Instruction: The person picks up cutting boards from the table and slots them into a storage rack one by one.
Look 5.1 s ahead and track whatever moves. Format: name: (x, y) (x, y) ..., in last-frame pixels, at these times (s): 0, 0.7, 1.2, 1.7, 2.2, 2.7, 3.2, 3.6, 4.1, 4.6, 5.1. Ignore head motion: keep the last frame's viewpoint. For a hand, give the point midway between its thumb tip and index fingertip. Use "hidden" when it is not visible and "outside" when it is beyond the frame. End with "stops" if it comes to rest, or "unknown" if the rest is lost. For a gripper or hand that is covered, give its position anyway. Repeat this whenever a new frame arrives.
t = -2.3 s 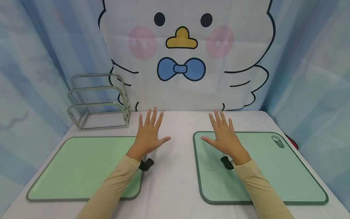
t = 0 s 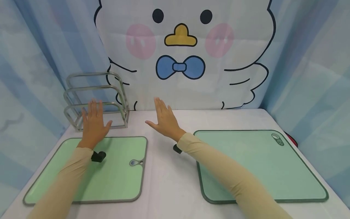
metal wire storage rack: (97, 102) (97, 102) (97, 101) (97, 101) (103, 102) (109, 103) (117, 104) (124, 105) (133, 104) (141, 105) (149, 104)
left hand: (109, 111) (74, 100) (72, 102) (69, 104) (79, 105) (84, 108) (94, 111) (100, 111) (109, 111) (118, 111) (126, 110)
right hand: (152, 110) (129, 99) (121, 103) (120, 102) (127, 103) (133, 107) (142, 107) (149, 107) (157, 109) (165, 109) (173, 109)

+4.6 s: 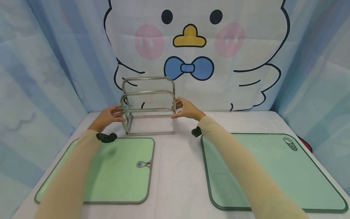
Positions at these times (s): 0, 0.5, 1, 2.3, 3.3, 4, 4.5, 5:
metal wire storage rack: (149, 106) (157, 105) (166, 105) (179, 105) stops
left hand: (126, 112) (134, 111) (143, 111) (156, 110) (152, 110) (136, 114) (109, 121) (87, 134)
right hand: (173, 110) (181, 110) (189, 110) (202, 109) (207, 103) (197, 106) (178, 119) (163, 133)

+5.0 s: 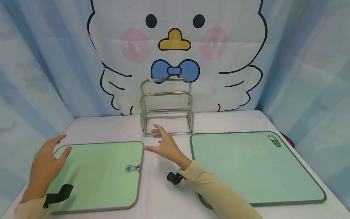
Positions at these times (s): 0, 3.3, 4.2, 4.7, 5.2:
light green cutting board with gray rim: (86, 176) (90, 167) (89, 164) (86, 155) (79, 139)
right hand: (150, 135) (139, 147) (142, 144) (139, 135) (135, 125)

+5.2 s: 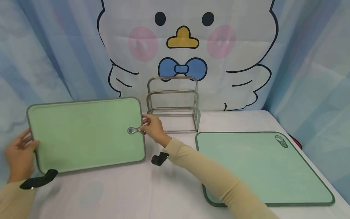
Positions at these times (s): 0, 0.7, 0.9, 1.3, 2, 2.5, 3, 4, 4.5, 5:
light green cutting board with gray rim: (89, 134) (77, 119) (75, 115) (75, 102) (83, 92) (85, 87) (100, 89) (121, 94) (123, 96) (131, 95)
left hand: (37, 134) (19, 127) (16, 125) (15, 113) (25, 96) (30, 89) (51, 90) (78, 95) (81, 96) (89, 95)
right hand: (142, 122) (136, 108) (135, 103) (136, 92) (144, 85) (145, 83) (153, 86) (166, 82) (167, 81) (174, 80)

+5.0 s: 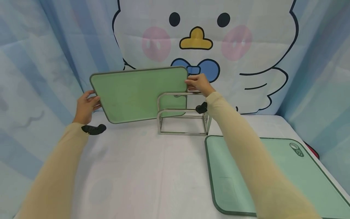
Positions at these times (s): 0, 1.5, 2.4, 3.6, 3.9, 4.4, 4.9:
light green cutting board with gray rim: (143, 95) (165, 92) (175, 93) (182, 91) stops
left hand: (102, 94) (126, 90) (137, 88) (145, 85) (146, 85) (146, 94) (167, 117)
right hand: (186, 81) (208, 82) (219, 83) (224, 81) (226, 80) (233, 88) (249, 108)

